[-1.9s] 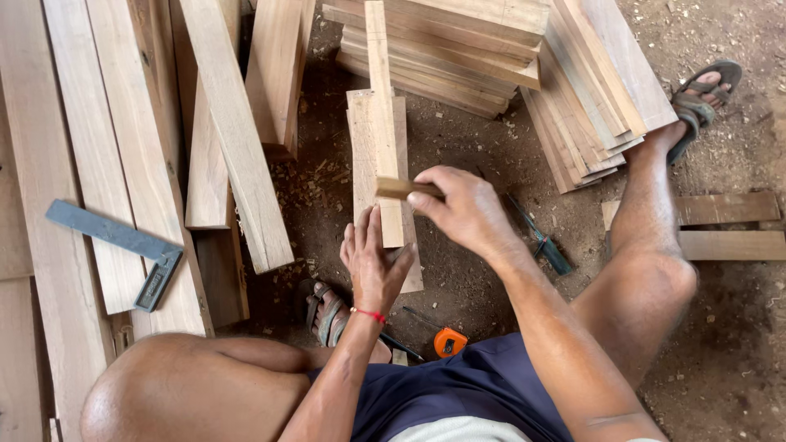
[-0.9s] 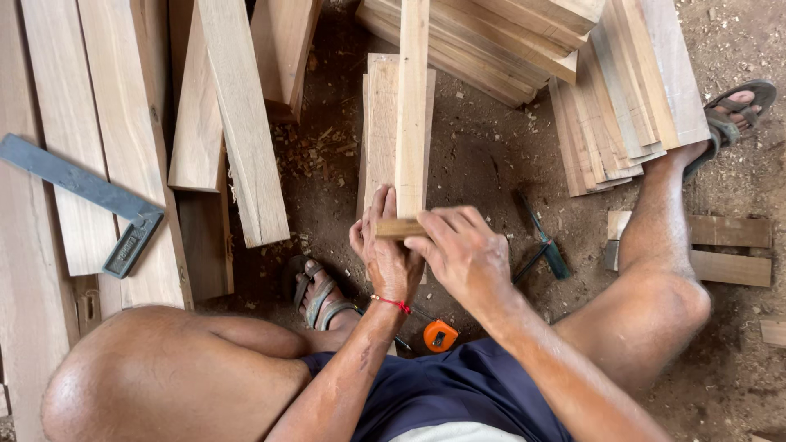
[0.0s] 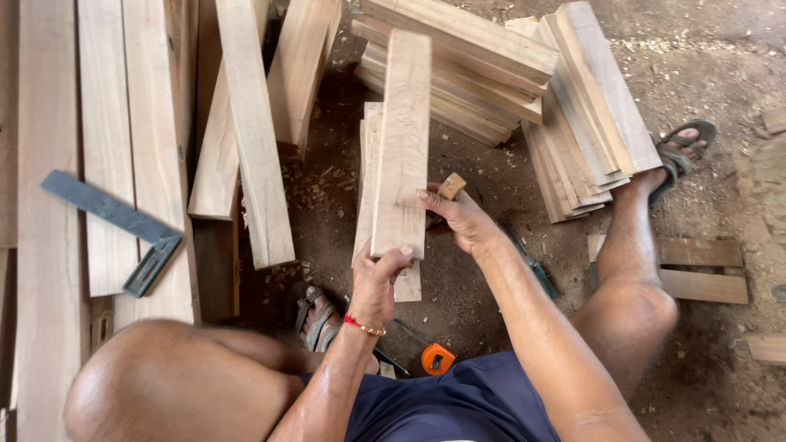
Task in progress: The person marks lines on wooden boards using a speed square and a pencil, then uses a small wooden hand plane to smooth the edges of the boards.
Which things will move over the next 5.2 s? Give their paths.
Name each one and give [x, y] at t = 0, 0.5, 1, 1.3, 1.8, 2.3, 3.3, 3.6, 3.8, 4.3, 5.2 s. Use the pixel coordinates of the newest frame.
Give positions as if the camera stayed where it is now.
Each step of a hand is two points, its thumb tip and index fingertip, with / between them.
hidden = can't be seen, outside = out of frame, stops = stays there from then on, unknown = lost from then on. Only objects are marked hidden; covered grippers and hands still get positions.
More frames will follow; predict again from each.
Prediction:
small wooden hand plane: [451, 189] [511, 210] [449, 171] [416, 167] [424, 109] [419, 95] [458, 224] [464, 212] [414, 208] [377, 247] [371, 198]
pale wooden board: [403, 145] [450, 101] [416, 223] [405, 219] [401, 225] [402, 211] [404, 192] [398, 132] [398, 132] [395, 154] [394, 147]
left hand: [409, 252]/[399, 233] [355, 188]/[295, 129] [376, 331]/[350, 307] [386, 340]/[368, 311] [418, 213]/[384, 167] [406, 217]/[388, 166] [414, 185]/[375, 153] [347, 186]/[348, 169] [377, 278]/[357, 233] [390, 250]/[366, 216] [392, 264]/[361, 221]
right hand: [422, 202]/[423, 194] [476, 218]/[492, 193] [456, 149]/[442, 146] [417, 143]/[408, 139] [431, 124]/[435, 116] [419, 98]/[435, 87] [458, 224]/[459, 222] [465, 214]/[468, 209] [415, 219]/[425, 205] [378, 264]/[395, 241] [376, 210]/[391, 193]

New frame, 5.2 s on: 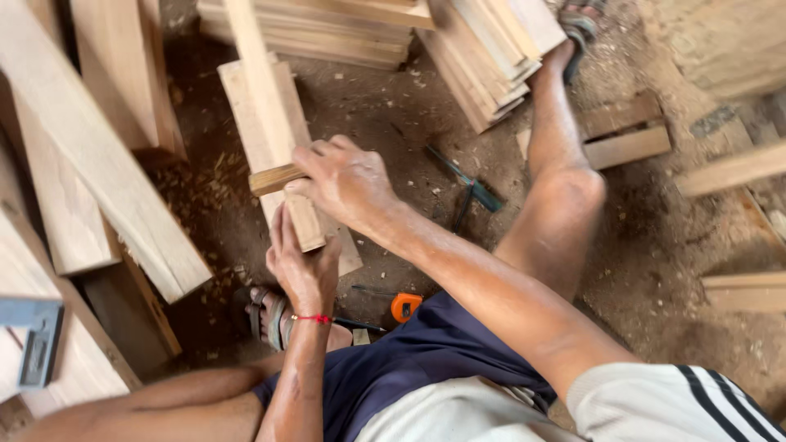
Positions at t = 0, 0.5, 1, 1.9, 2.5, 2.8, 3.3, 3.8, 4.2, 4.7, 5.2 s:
small wooden hand plane: [280, 179] [334, 150] [356, 189] [667, 188] [591, 41] [543, 55] [504, 221] [398, 280] [406, 234] [352, 137] [258, 68]
pale wooden board: [273, 117] [282, 108] [341, 120] [687, 162] hidden hidden hidden hidden hidden hidden hidden
pale wooden board: [538, 21] [538, 21] [538, 21] [538, 21] [538, 21] outside [492, 62] [285, 190] [300, 225] [302, 228] [295, 227]
left hand: [335, 238]/[283, 204] [334, 237]/[279, 204] [364, 239]/[343, 231] [429, 217]/[423, 201] [434, 220]/[434, 206] [414, 225]/[414, 210] [421, 186]/[404, 152] [316, 223]/[247, 163] [317, 212]/[262, 169] [310, 183]/[253, 148] [308, 188]/[249, 139]
right hand: [291, 191]/[301, 165] [307, 163]/[322, 170] [317, 169]/[315, 161] [680, 155]/[674, 160] [565, 57]/[595, 38] [521, 74]/[556, 50] [484, 203]/[474, 189] [367, 255]/[364, 252] [404, 216]/[398, 203] [362, 153]/[355, 120] [275, 86]/[274, 54]

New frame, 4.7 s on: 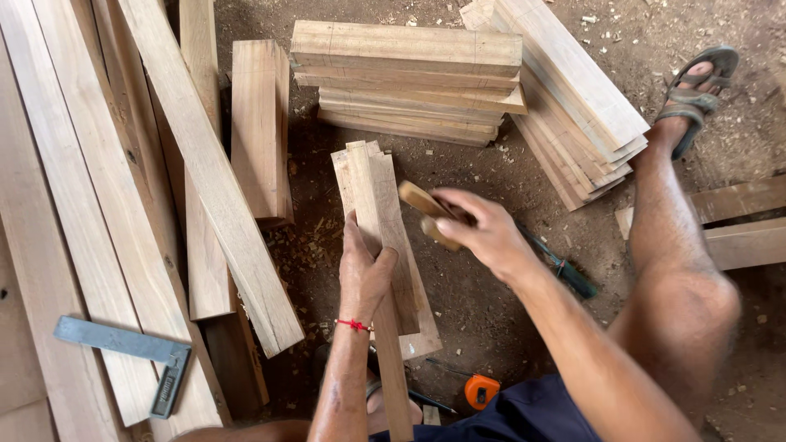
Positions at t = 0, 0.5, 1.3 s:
small wooden hand plane: [431, 212] [356, 155] [351, 142]
right hand: [439, 228]/[436, 196] [368, 169]/[370, 142] [352, 147]/[363, 136]

